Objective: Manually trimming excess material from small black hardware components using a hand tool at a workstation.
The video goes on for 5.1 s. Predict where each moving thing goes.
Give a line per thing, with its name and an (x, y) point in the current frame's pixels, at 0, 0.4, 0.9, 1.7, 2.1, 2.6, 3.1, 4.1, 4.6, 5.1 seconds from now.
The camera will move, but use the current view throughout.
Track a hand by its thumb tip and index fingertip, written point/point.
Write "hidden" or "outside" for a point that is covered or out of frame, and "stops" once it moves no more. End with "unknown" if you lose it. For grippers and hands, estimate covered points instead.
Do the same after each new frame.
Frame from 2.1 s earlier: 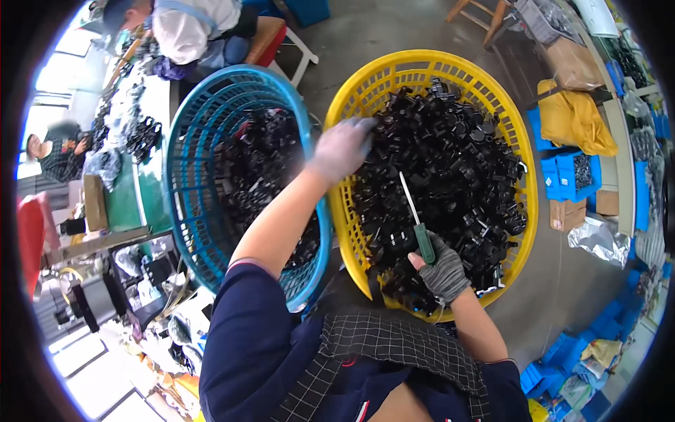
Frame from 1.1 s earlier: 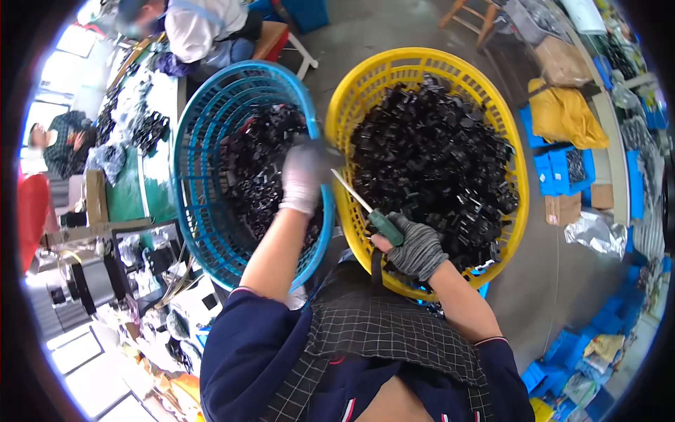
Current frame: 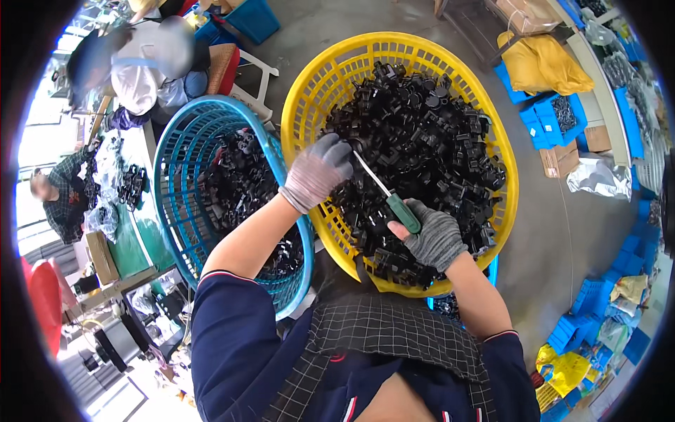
green-handled trimming tool: (390, 195) (381, 227) (386, 223) (396, 217) (352, 244) (395, 216) (376, 223) (387, 203) (327, 225) (442, 224)
small black plastic part: (348, 148) (342, 184) hidden hidden hidden hidden hidden hidden hidden hidden
small black plastic part: hidden hidden hidden (357, 174) (272, 209) hidden hidden hidden hidden hidden
small black plastic part: hidden hidden hidden hidden hidden (333, 137) (332, 186) hidden hidden hidden
small black plastic part: hidden hidden hidden hidden hidden hidden hidden (361, 145) (277, 184) hidden
left hand: (339, 172)/(344, 168) (331, 200)/(336, 195) (297, 163)/(299, 146) (346, 184)/(353, 178) (272, 222)/(276, 210) (333, 148)/(327, 141) (323, 195)/(332, 187) (355, 143)/(349, 132) (270, 182)/(271, 176) (428, 133)/(413, 125)
right hand: (389, 224)/(409, 203) (382, 256)/(402, 238) (385, 249)/(402, 237) (396, 244)/(412, 227) (362, 268)/(375, 251) (390, 244)/(406, 227) (375, 253)/(389, 235) (379, 230)/(401, 218) (332, 252)/(355, 227) (433, 243)/(440, 229)

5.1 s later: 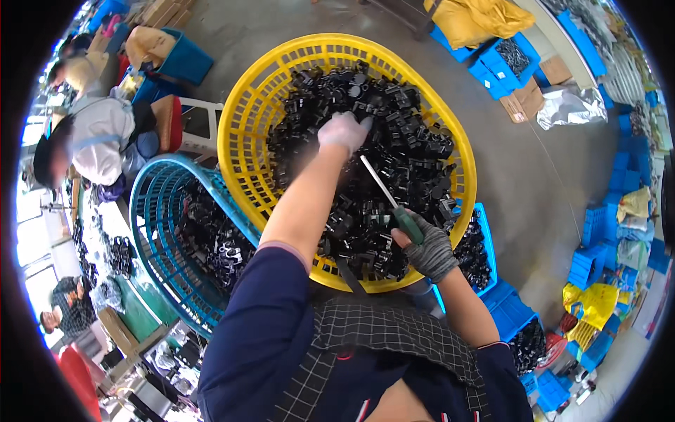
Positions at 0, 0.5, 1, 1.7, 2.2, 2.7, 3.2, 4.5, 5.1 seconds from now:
green-handled trimming tool: (397, 209) (384, 202) (313, 247) (386, 190) (298, 263) (362, 224) (349, 230) (406, 198) (321, 250)
small black plastic part: (356, 114) (343, 155) (222, 230) hidden hidden hidden hidden hidden hidden
small black plastic part: hidden hidden hidden (344, 138) (238, 237) hidden hidden hidden hidden
small black plastic part: hidden hidden hidden hidden hidden hidden hidden (353, 122) (210, 254)
left hand: (364, 122)/(349, 118) (332, 161)/(325, 142) (220, 238)/(204, 227) (338, 147)/(331, 126) (235, 240)/(223, 225) (321, 179)/(308, 179) (292, 215)/(292, 205) (343, 124)/(340, 114) (220, 243)/(224, 236)
right hand: (391, 231)/(398, 214) (383, 225)/(400, 215) (326, 270)/(345, 245) (381, 218)/(400, 207) (311, 280)/(327, 252) (361, 254)/(381, 241) (355, 257)/(377, 238) (401, 233)/(416, 217) (329, 281)/(346, 251)

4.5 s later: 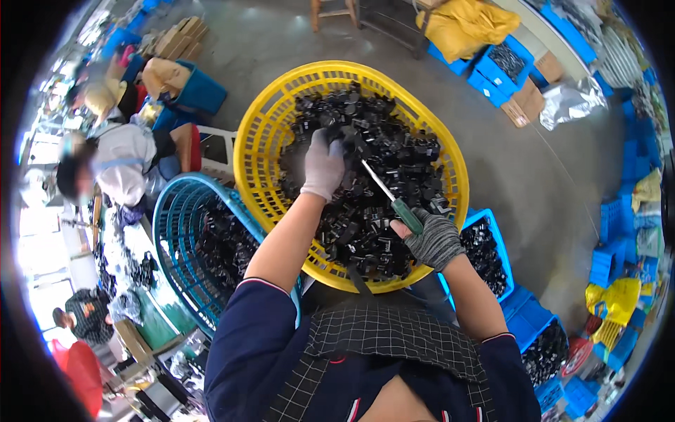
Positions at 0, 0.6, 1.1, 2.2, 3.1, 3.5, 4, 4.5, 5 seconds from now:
green-handled trimming tool: (394, 200) (320, 254) (400, 215) (336, 242) (360, 203) (300, 271) (416, 230) (387, 227) (331, 258)
small black plastic part: (343, 139) (224, 266) hidden hidden hidden hidden hidden hidden hidden
small black plastic part: hidden hidden (377, 104) (235, 251) hidden hidden hidden hidden hidden
small black plastic part: hidden hidden hidden hidden (309, 169) (244, 250) hidden hidden hidden
small black plastic part: hidden hidden hidden hidden hidden hidden (387, 130) (352, 191) (235, 268)
left hand: (334, 141)/(332, 133) (234, 255)/(238, 249) (384, 106)/(381, 116) (243, 251)/(229, 238) (307, 175)/(300, 150) (248, 258)/(237, 244) (390, 136)/(376, 128) (339, 194)/(338, 177) (243, 265)/(225, 253)
right hand: (391, 232)/(407, 219) (328, 280)/(345, 255) (391, 240)/(408, 234) (340, 269)/(359, 249) (360, 227)/(381, 216) (319, 290)/(338, 263) (407, 256)/(421, 244) (387, 253)/(407, 240) (344, 285)/(359, 257)

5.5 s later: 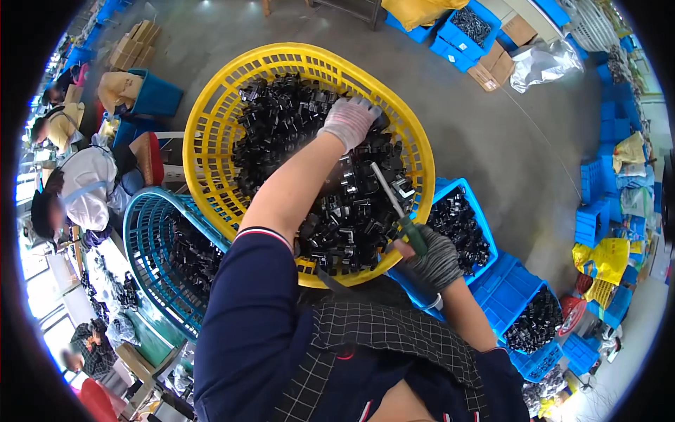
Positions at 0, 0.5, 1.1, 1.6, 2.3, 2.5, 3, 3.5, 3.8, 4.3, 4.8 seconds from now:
green-handled trimming tool: (404, 217) (389, 204) (374, 213) (317, 256) (377, 232) (320, 262) (416, 258) (436, 236) (430, 229) (334, 285) (396, 260)
small black plastic part: hidden (370, 122) (330, 177) (205, 270) hidden hidden hidden hidden hidden hidden hidden
small black plastic part: hidden hidden hidden hidden (325, 177) (263, 226) hidden hidden hidden hidden hidden
small black plastic part: hidden hidden hidden hidden hidden hidden hidden (409, 160) (398, 184) (232, 284) hidden
left hand: (362, 121)/(373, 108) (372, 136)/(360, 115) (316, 180)/(314, 158) (218, 263)/(201, 252) (319, 187)/(312, 167) (260, 231)/(256, 218) (374, 206)/(360, 182) (404, 173)/(395, 157) (378, 191)/(382, 168) (238, 283)/(225, 270) (326, 224)/(316, 212)
right hand: (392, 245)/(406, 234) (384, 233)/(401, 221) (376, 243)/(391, 221) (331, 285)/(341, 255) (373, 258)/(392, 240) (332, 283)/(355, 259) (413, 283)/(427, 269) (430, 259)/(442, 249) (426, 259)/(437, 247) (350, 306)/(365, 280) (397, 291)/(413, 272)

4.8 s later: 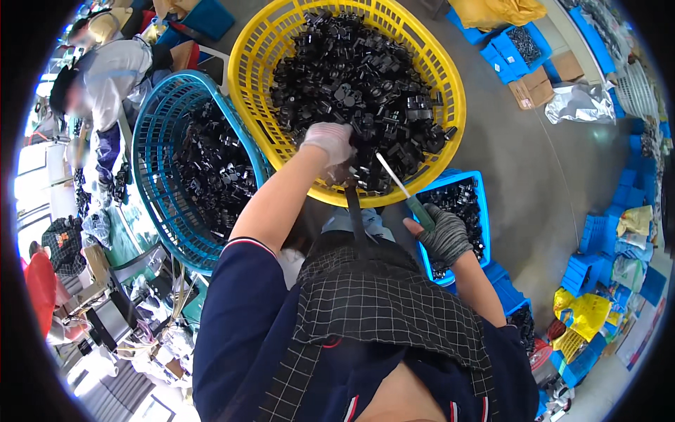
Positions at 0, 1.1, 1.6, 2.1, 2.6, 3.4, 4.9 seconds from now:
green-handled trimming tool: (409, 197) (361, 180) (328, 183) (331, 187) (357, 169) (329, 172) (379, 179)
left hand: (348, 149)/(340, 136) (321, 138)/(310, 122) (275, 150)/(267, 136) (253, 143)/(264, 137) (310, 137)/(302, 129) (277, 124)/(279, 115) (354, 115)/(360, 104)
right hand: (403, 227)/(421, 218) (358, 206)/(384, 197) (333, 203)/(360, 188) (335, 211)/(359, 195) (357, 191)/(383, 186) (328, 196)/(355, 182) (373, 204)/(393, 193)

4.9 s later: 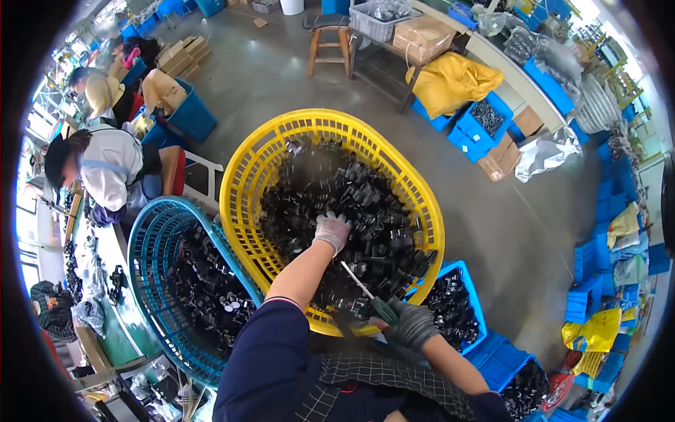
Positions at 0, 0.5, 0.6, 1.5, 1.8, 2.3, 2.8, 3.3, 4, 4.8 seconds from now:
green-handled trimming tool: (373, 299) (339, 274) (321, 289) (314, 309) (386, 317) (411, 294) (333, 307) (351, 308) (320, 304) (375, 295)
small black plastic part: hidden (291, 231) (268, 252) (218, 277) hidden hidden hidden hidden hidden hidden
small black plastic part: hidden hidden hidden hidden hidden (379, 244) (288, 274) hidden hidden hidden
left hand: (342, 233)/(346, 221) (290, 230)/(296, 223) (270, 248)/(275, 241) (218, 274)/(224, 268) (376, 261)/(387, 248) (376, 254)/(367, 246) (279, 278)/(276, 264) (309, 268)/(304, 247) (274, 272)/(269, 266) (323, 239)/(317, 229)
right hand: (371, 322)/(387, 307) (344, 301)/(365, 284) (329, 313)/(350, 291) (321, 334)/(339, 314) (384, 338)/(391, 321) (407, 318)/(416, 307) (339, 327)/(358, 309) (355, 332)/(375, 316) (325, 326)/(350, 306) (368, 317)/(388, 307)

